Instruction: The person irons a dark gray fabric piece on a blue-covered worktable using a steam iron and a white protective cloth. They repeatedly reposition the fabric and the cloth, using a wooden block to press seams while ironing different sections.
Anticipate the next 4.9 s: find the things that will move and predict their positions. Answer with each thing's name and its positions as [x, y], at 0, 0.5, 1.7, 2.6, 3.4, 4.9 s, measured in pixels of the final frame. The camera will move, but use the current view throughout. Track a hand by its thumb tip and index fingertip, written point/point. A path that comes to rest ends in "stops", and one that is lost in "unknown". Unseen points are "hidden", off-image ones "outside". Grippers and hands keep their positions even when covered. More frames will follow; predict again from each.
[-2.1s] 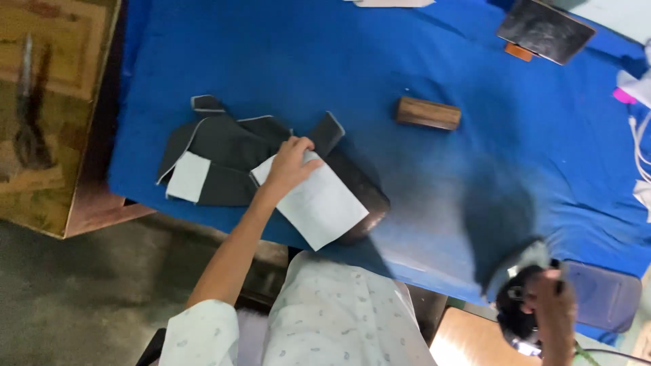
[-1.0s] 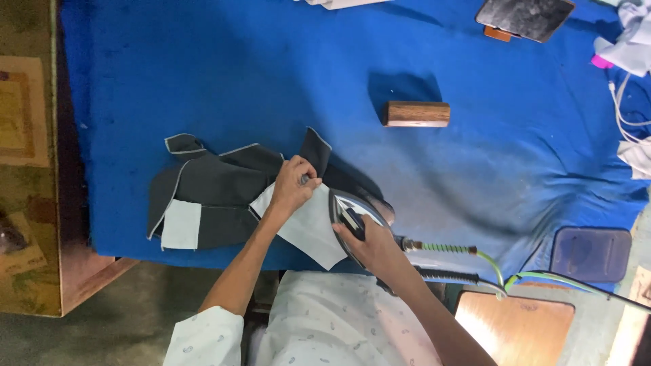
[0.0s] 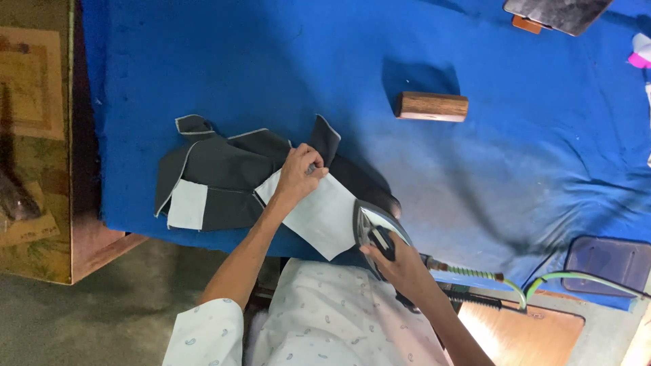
steam iron: [384, 241] [362, 212] [411, 257] hidden [583, 271] [583, 271]
dark gray fabric piece: [247, 179] [245, 179] [243, 178] [261, 171] [291, 125] [332, 170]
left hand: [327, 170]/[320, 171] [328, 170]/[320, 170] [328, 172]/[321, 170] [189, 189]/[174, 184] [151, 250]/[156, 239] [295, 59]/[298, 65]
right hand: [360, 251]/[381, 250] [341, 226]/[359, 216] [386, 265]/[402, 256] [608, 197]/[585, 185] [432, 116]/[416, 113] unknown

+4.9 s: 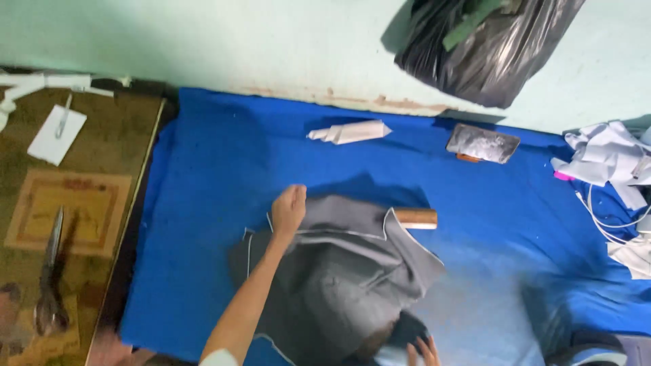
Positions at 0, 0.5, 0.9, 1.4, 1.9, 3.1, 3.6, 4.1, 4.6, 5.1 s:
steam iron: [590, 357] [590, 357] [590, 357] [590, 357] outside [372, 315] [361, 281] [367, 297] stops
white pressing cloth: [352, 132] [362, 121] [345, 130] [339, 245] [360, 302] [341, 298] stops
wooden block: [415, 219] [415, 219] [415, 219] [415, 219] [415, 219] [415, 219] [415, 219] [415, 219] [413, 199] [279, 216]
left hand: [302, 188]/[305, 191] [349, 125]/[346, 128] [319, 123]/[321, 126] [335, 265]/[338, 262] [369, 348]/[369, 326] [327, 289]/[335, 273] [318, 276]/[319, 256] [371, 217]/[376, 211] [414, 213]/[427, 190] [285, 224]/[271, 198]

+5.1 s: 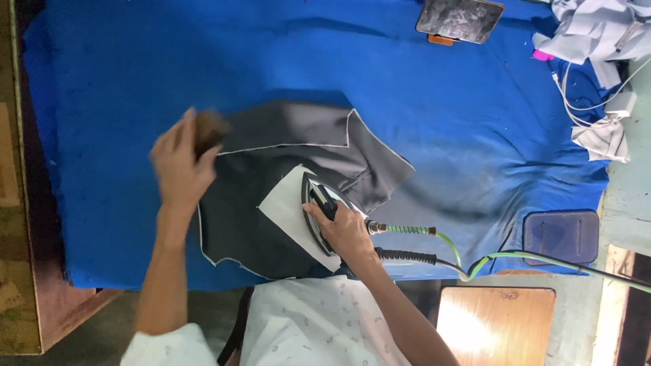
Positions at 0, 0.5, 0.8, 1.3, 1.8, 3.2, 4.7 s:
steam iron: [330, 213] [329, 220] [328, 220] [340, 245] [317, 199] [330, 236] [373, 262]
wooden block: [206, 134] [155, 223] [153, 224] [152, 224] [150, 221] [151, 223] [296, 193]
left hand: [221, 143]/[194, 112] [170, 221]/[134, 210] [171, 218]/[134, 213] [168, 219]/[134, 213] [166, 219]/[132, 211] [168, 219]/[133, 213] [305, 212]/[319, 189]
right hand: [308, 203]/[331, 225] [308, 206]/[333, 224] [311, 213]/[335, 224] [322, 252]/[345, 250] [312, 233]/[334, 226] [306, 229]/[336, 244] [359, 280]/[377, 278]

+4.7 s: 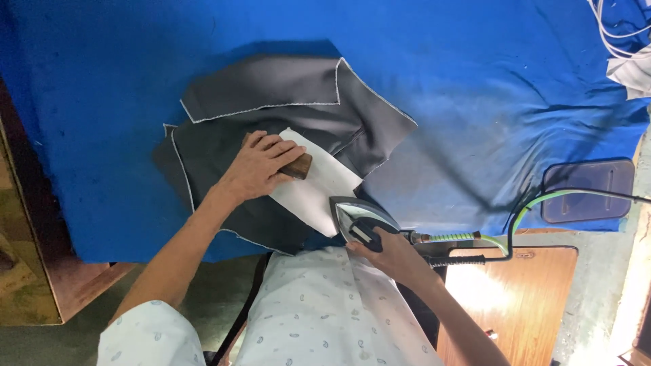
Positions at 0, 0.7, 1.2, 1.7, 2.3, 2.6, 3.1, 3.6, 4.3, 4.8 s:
steam iron: [366, 227] [423, 272] [303, 206] [256, 166] [262, 176] [252, 183] [300, 230] [274, 192] [278, 184] [297, 213]
wooden block: [282, 159] [325, 191] [97, 206] [92, 208] [91, 207] [88, 209] [86, 209] [89, 207] stops
left hand: [294, 178]/[307, 152] [322, 199]/[335, 206] [110, 195]/[77, 199] [105, 198]/[67, 202] [105, 198]/[66, 202] [99, 200]/[67, 204] [97, 199]/[64, 203] [100, 198]/[68, 202] [104, 196]/[67, 201] [103, 193]/[66, 200]
right hand: [351, 246]/[373, 243] [423, 254]/[430, 280] [281, 217]/[315, 222] [225, 148]/[262, 160] [230, 155]/[266, 169] [226, 159]/[258, 184] [275, 250]/[307, 240] [249, 181]/[279, 202] [257, 169]/[288, 184] [268, 222]/[303, 225]

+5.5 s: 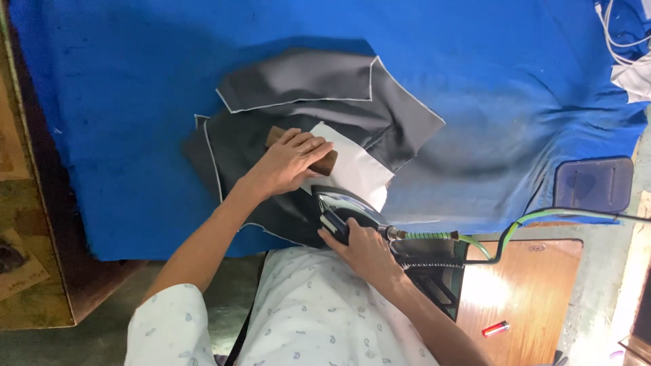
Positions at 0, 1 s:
steam iron: [349, 219] [503, 245]
wooden block: [302, 150] [325, 189]
left hand: [318, 174]/[331, 145] [326, 205]/[353, 199]
right hand: [321, 235]/[347, 235] [509, 218]/[508, 241]

